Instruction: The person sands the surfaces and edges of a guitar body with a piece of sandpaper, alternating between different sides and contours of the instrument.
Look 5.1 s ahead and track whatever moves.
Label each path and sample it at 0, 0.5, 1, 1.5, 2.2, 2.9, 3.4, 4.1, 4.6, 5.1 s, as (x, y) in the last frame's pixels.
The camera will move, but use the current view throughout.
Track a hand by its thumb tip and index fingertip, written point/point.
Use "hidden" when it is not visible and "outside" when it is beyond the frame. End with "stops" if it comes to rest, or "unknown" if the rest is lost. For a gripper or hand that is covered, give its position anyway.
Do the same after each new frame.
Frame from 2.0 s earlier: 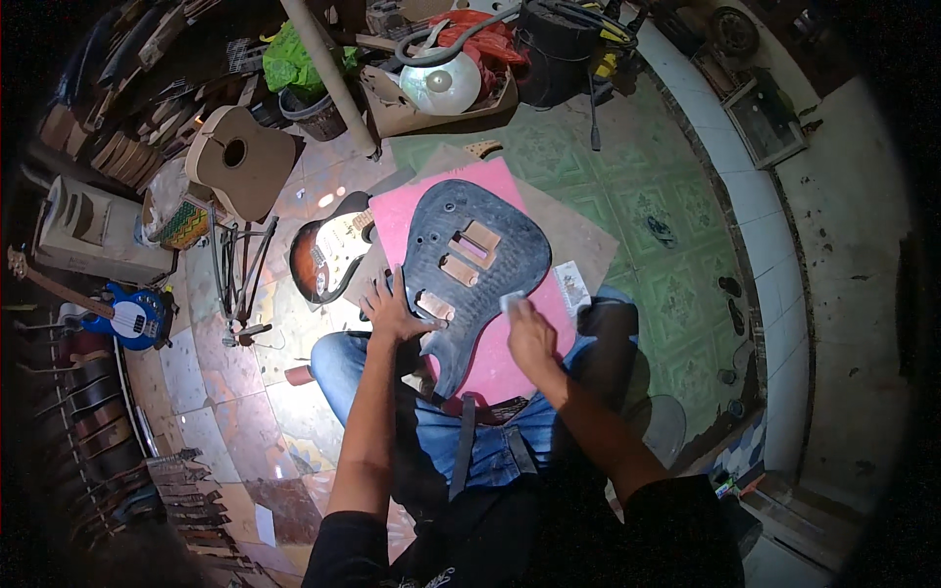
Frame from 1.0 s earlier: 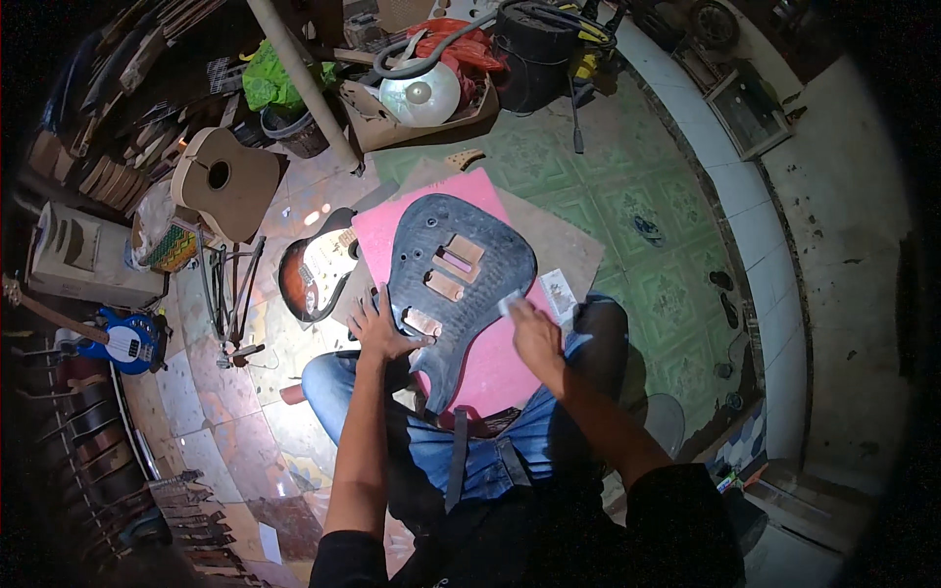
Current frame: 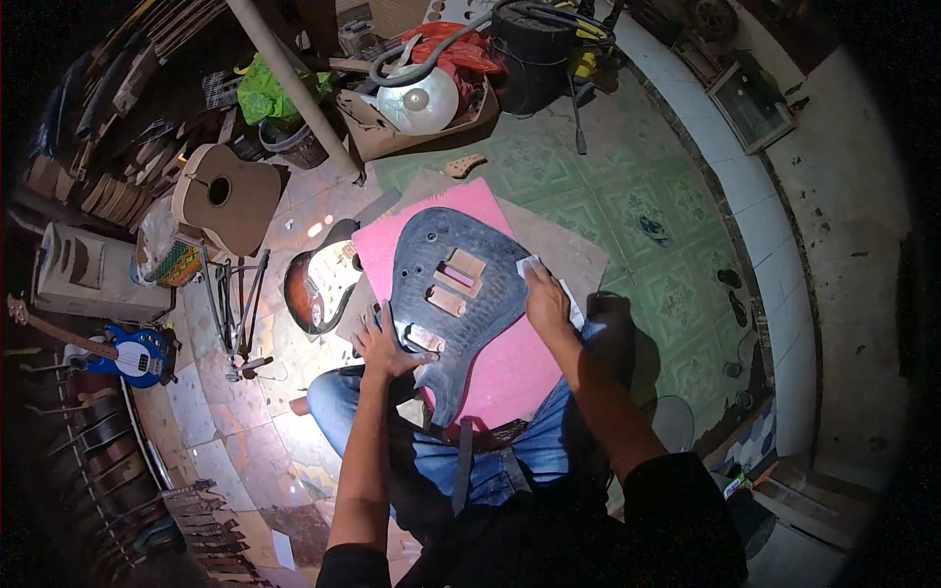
dark blue-grey guitar body: (456, 301) hidden hidden hidden hidden (452, 295) (442, 290) (443, 284) (441, 289) (454, 294)
folded white sandpaper: (528, 266) (513, 260) (505, 271) (521, 281) (480, 249) (458, 398) (522, 345) (522, 342) (458, 353) (368, 311)
right hand: (536, 289)/(529, 270) (523, 280)/(511, 262) (519, 292)/(502, 273) (530, 302)/(518, 279) (489, 270)/(476, 248) (477, 407)/(449, 400) (525, 358)/(515, 338) (525, 357)/(515, 337) (466, 363)/(449, 344) (381, 324)/(366, 312)

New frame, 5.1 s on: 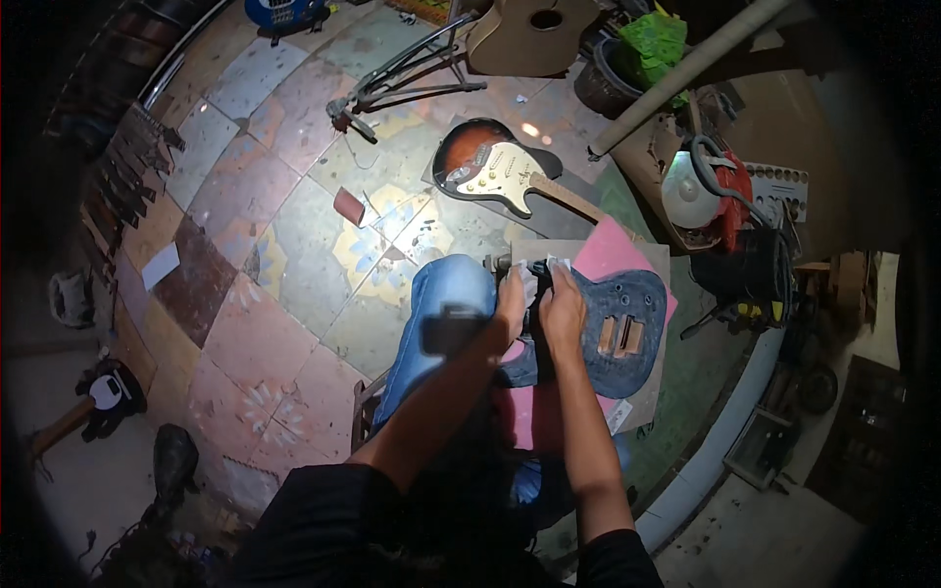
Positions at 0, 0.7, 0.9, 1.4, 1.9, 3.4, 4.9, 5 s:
dark blue-grey guitar body: (595, 332) (592, 331) (595, 331) (598, 333) (599, 332) (599, 330) (584, 319) (582, 314)
folded white sandpaper: (559, 268) (544, 268) (554, 267) (560, 271) (550, 274) (548, 271) (574, 404) (576, 402)
left hand: (514, 264)/(529, 264) (507, 263)/(531, 264) (507, 258)/(530, 263) (510, 261)/(532, 267) (502, 255)/(531, 260) (498, 254)/(525, 260) (557, 283)/(525, 277) (552, 273)/(521, 270)
right hand: (554, 287)/(555, 264) (544, 290)/(545, 267) (549, 287)/(551, 263) (554, 288)/(557, 266) (541, 293)/(546, 270) (535, 292)/(545, 267) (566, 411)/(579, 395) (568, 409)/(582, 393)

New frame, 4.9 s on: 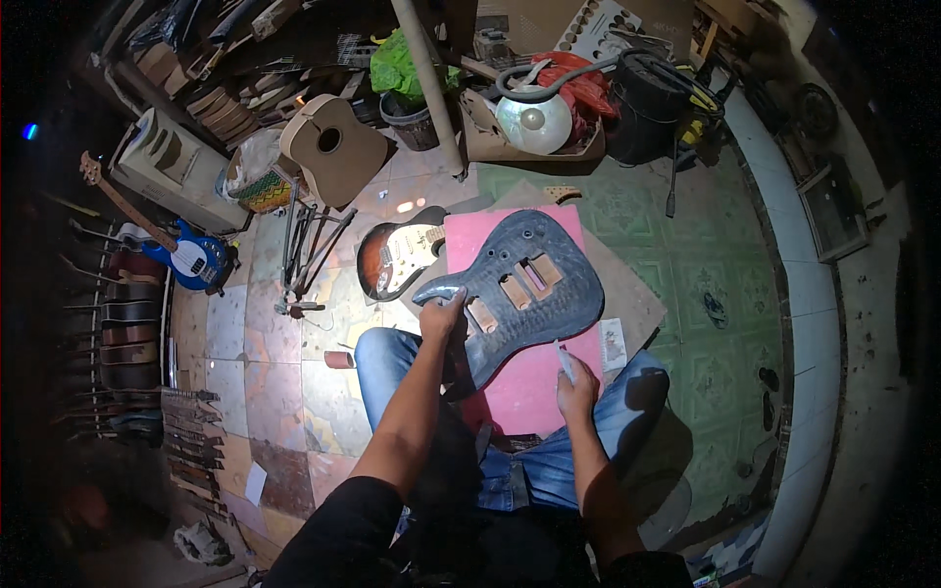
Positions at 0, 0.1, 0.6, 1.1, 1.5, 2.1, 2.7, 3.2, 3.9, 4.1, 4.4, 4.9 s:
folded white sandpaper: (566, 363) (562, 361) (475, 311) (465, 301) (464, 299) (464, 303) (482, 288) (489, 295) (473, 292) (471, 326) (531, 332) (568, 326)
left hand: (464, 293)/(450, 309) (456, 290)/(445, 307) (437, 300)/(432, 315) (438, 295)/(432, 304) (442, 293)/(435, 303) (437, 294)/(429, 305) (439, 292)/(430, 303) (439, 291)/(431, 301) (439, 291)/(427, 301) (444, 292)/(425, 298) (459, 306)/(409, 295) (481, 359)/(435, 344)
right hand: (563, 374)/(564, 353) (561, 371)/(561, 349) (486, 336)/(474, 318) (471, 324)/(459, 307) (471, 317)/(459, 303) (473, 322)/(463, 307) (484, 312)/(477, 291) (493, 322)/(486, 304) (481, 313)/(472, 296) (482, 336)/(469, 319) (537, 358)/(531, 333) (563, 356)/(564, 324)

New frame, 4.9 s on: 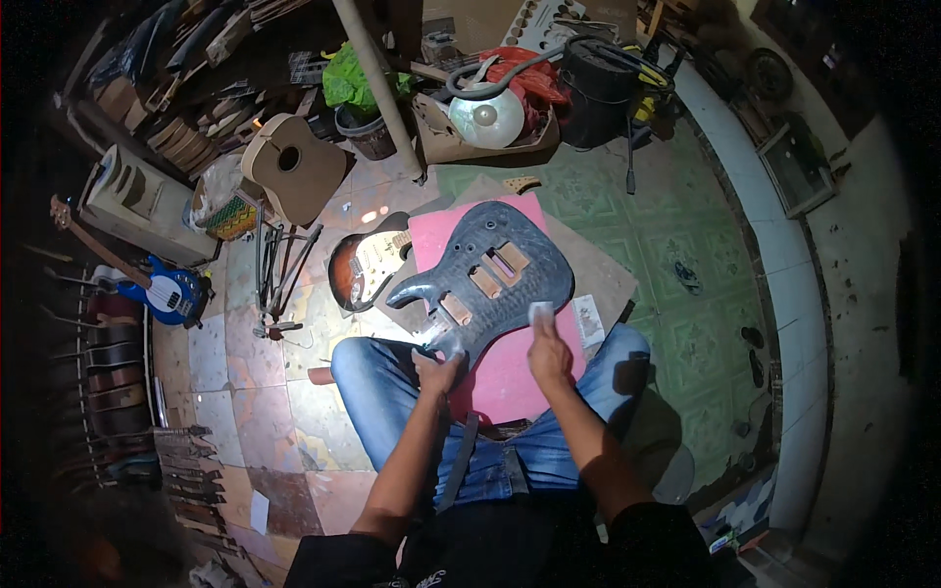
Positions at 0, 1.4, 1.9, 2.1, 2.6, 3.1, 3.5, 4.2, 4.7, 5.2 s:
folded white sandpaper: (541, 312) (474, 296) (541, 310) (522, 320) (556, 293) (560, 288) (558, 294) (558, 273) (560, 285) (556, 273)
left hand: (461, 355)/(414, 347) (474, 387)/(435, 358) (469, 383)/(430, 356) (467, 386)/(429, 358) (462, 386)/(437, 361) (463, 388)/(431, 361) stops
right hand: (541, 341)/(537, 310) (485, 319)/(475, 295) (542, 340)/(540, 308) (532, 348)/(522, 320) (555, 323)/(555, 293) (558, 320)/(561, 292) (553, 322)/(559, 294) (562, 299)/(559, 274) (569, 304)/(561, 283) (565, 293)/(555, 273)

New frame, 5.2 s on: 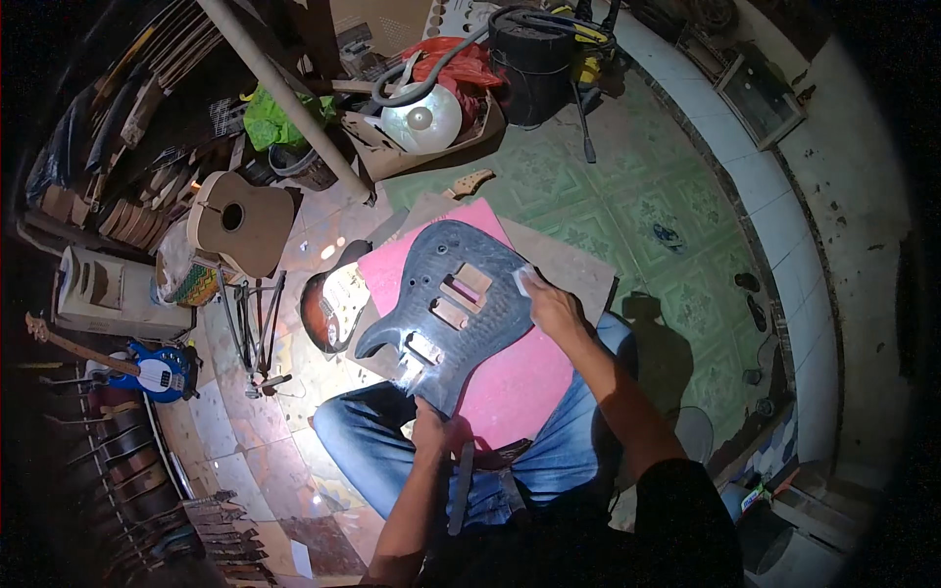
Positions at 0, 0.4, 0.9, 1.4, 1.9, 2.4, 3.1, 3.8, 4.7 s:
dark blue-grey guitar body: (451, 312) (449, 313) (460, 304) (450, 308) (453, 307) (448, 309) (405, 349) (431, 378) (456, 363)
folded white sandpaper: (525, 279) (527, 310) (472, 360) (458, 378) (484, 349) (538, 340) (494, 357) (494, 383) hidden
left hand: (460, 420)/(418, 399) (455, 417)/(416, 399) (464, 412)/(426, 391) (457, 412)/(421, 393) (458, 413)/(425, 395) (455, 417)/(419, 398) (395, 472)/(355, 455) (466, 447)/(423, 427) (466, 430)/(437, 411)
right hand: (539, 299)/(524, 279) (537, 339)/(525, 315) (494, 380)/(480, 357) (482, 401)/(460, 380) (507, 372)/(489, 347) (539, 356)/(540, 332) (481, 358)/(486, 348) (500, 394)/(484, 377) (521, 352)/(512, 349)

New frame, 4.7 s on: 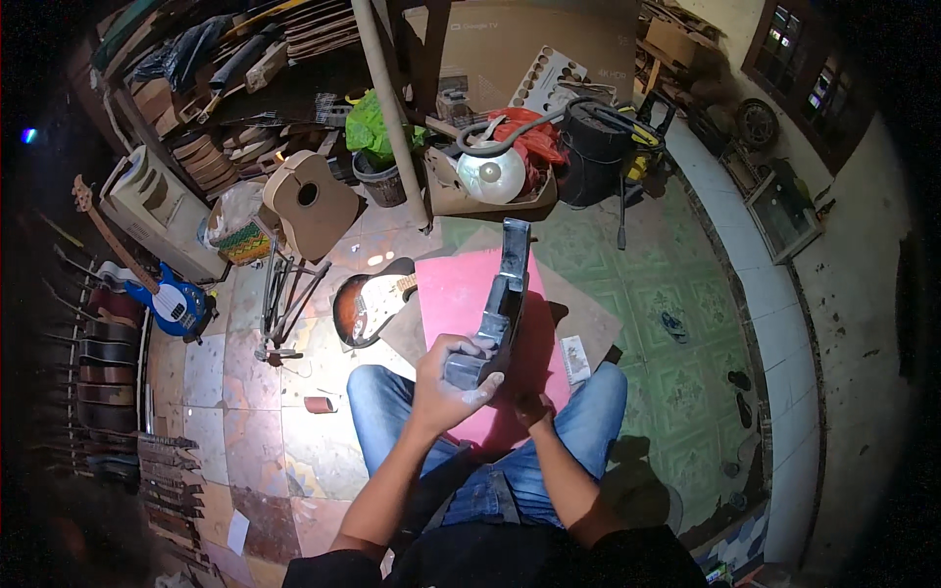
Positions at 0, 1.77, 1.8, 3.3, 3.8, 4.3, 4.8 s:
dark blue-grey guitar body: (503, 316) (512, 348) (512, 348) (505, 365) (508, 366) (513, 352) (515, 344)
folded white sandpaper: hidden (548, 304) (548, 304) (544, 323) (552, 316) (561, 304) (559, 302)
left hand: (493, 375)/(478, 350) (519, 412)/(507, 379) (520, 412)/(509, 377) (528, 442)/(519, 410) (532, 449)/(523, 414) (518, 429)/(507, 397) (512, 425)/(501, 392)
right hand: (526, 383)/(519, 380) (565, 317)/(553, 297) (565, 318)/(554, 298) (570, 343)/(553, 321) (573, 349)/(557, 325) (577, 334)/(561, 311) (576, 325)/(562, 304)

